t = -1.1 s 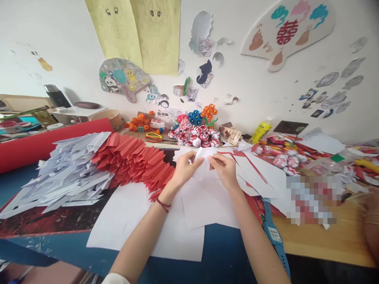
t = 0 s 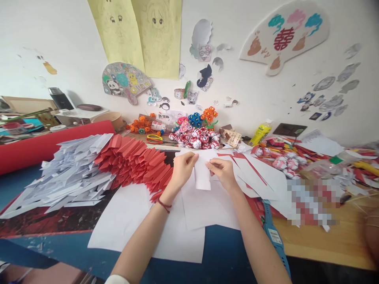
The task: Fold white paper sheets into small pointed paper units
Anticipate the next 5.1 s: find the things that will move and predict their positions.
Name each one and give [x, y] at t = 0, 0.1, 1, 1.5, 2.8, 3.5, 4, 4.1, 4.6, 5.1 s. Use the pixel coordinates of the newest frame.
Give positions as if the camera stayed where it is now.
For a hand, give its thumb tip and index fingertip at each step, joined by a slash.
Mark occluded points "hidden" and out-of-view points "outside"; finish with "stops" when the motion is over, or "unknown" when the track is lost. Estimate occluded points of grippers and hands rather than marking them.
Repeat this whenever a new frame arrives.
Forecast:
small white paper sheet: [203, 171] [204, 171] [205, 167] [210, 167] [207, 168] [214, 169] [214, 164] [212, 164] [203, 163] [199, 163]
left hand: [198, 155]/[197, 164] [200, 156]/[198, 165] [203, 161]/[201, 167] [206, 164]/[204, 170] [203, 164]/[202, 169] [203, 166]/[204, 168] [203, 159]/[203, 159] [204, 161]/[204, 161] [197, 160]/[198, 164] [186, 155]/[189, 158]
right hand: [208, 163]/[209, 169] [208, 163]/[210, 169] [213, 159]/[212, 164] [217, 157]/[217, 163] [210, 160]/[209, 161] [224, 156]/[224, 157] [228, 154]/[228, 154] [222, 154]/[222, 153] [208, 164]/[205, 166] [214, 170]/[215, 173]

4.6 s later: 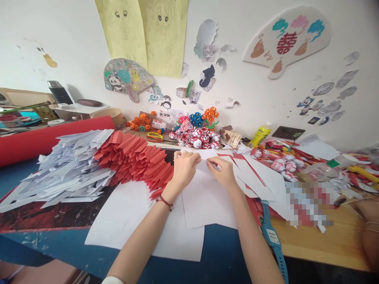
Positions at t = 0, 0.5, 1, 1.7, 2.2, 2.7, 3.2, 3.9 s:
small white paper sheet: [204, 162] [200, 161] [207, 154] [209, 164] [204, 173] [206, 180] [207, 187] [207, 183]
left hand: [198, 158]/[199, 162] [187, 153]/[190, 156] [195, 153]/[196, 157] [215, 168]/[211, 155] [206, 162]/[204, 164] [208, 164]/[207, 165] [207, 168]/[209, 172] [207, 165]/[209, 167]
right hand: [209, 163]/[206, 165] [215, 169]/[215, 172] [216, 157]/[214, 162] [211, 163]/[215, 169] [212, 162]/[213, 163] [210, 166]/[209, 167] [209, 170]/[208, 172] [210, 167]/[209, 168]

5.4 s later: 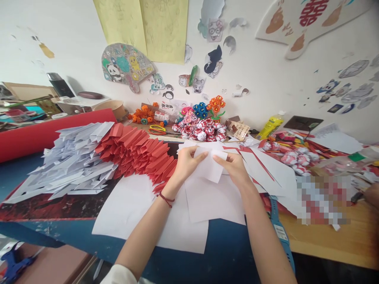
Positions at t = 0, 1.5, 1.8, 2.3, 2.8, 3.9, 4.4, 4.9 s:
small white paper sheet: [209, 163] [211, 158] [211, 158] [211, 155] [213, 150] [212, 145] stops

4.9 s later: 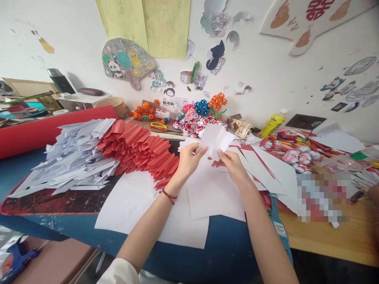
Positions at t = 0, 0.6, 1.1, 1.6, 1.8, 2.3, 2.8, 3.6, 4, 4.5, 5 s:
small white paper sheet: [216, 141] [214, 147] [208, 154] [206, 158] [206, 159] [208, 156] [213, 149] [200, 132] [193, 142] [187, 147] [187, 147]
left hand: [207, 147]/[201, 156] [205, 151]/[203, 154] [204, 153]/[204, 154] [202, 158]/[199, 162] [203, 157]/[200, 160] [204, 157]/[200, 162] [205, 155]/[203, 158] [193, 140]/[192, 141] [187, 147]/[190, 148] [211, 161]/[214, 153] [218, 162]/[216, 147]
right hand: [219, 150]/[211, 155] [212, 155]/[210, 164] [211, 156]/[219, 166] [210, 161]/[212, 167] [209, 162]/[212, 167] [209, 159]/[217, 168] [210, 157]/[216, 166] [225, 151]/[221, 148] [231, 155]/[230, 149] [221, 158]/[224, 150] [226, 158]/[224, 151]

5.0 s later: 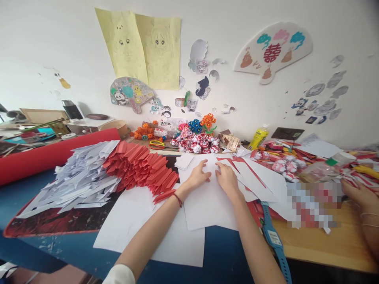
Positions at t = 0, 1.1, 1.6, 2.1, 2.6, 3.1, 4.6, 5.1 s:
left hand: [211, 174]/[209, 161] [204, 164]/[205, 154] [199, 163]/[199, 165] [205, 168]/[211, 160] [205, 163]/[207, 158] [205, 163]/[204, 162] [204, 161]/[204, 164] [203, 159]/[202, 160]
right hand: [218, 171]/[216, 164] [211, 165]/[208, 161] [212, 164]/[212, 166] [210, 166]/[210, 173] [212, 164]/[213, 171] [212, 165]/[213, 172] [212, 165]/[212, 173] [210, 167]/[212, 175]

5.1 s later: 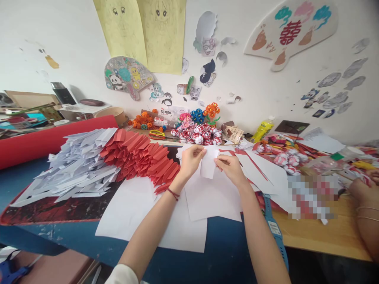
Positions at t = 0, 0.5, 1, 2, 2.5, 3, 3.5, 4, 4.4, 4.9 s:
small white paper sheet: [209, 162] [208, 163] [211, 163] [215, 160] [217, 155] [221, 153] [214, 157] [215, 167] [219, 164] [220, 159]
left hand: [207, 150]/[206, 151] [206, 149]/[206, 152] [208, 150]/[205, 157] [211, 154]/[204, 163] [212, 154]/[206, 164] [213, 155]/[208, 166] [208, 151]/[208, 155] [215, 161]/[214, 165] [212, 162]/[213, 165] [211, 155]/[211, 157]
right hand: [215, 159]/[216, 167] [214, 160]/[217, 170] [217, 159]/[218, 166] [221, 156]/[221, 163] [224, 153]/[224, 162] [229, 151]/[228, 160] [221, 154]/[220, 162] [218, 156]/[216, 156] [223, 154]/[224, 156] [230, 151]/[230, 153]

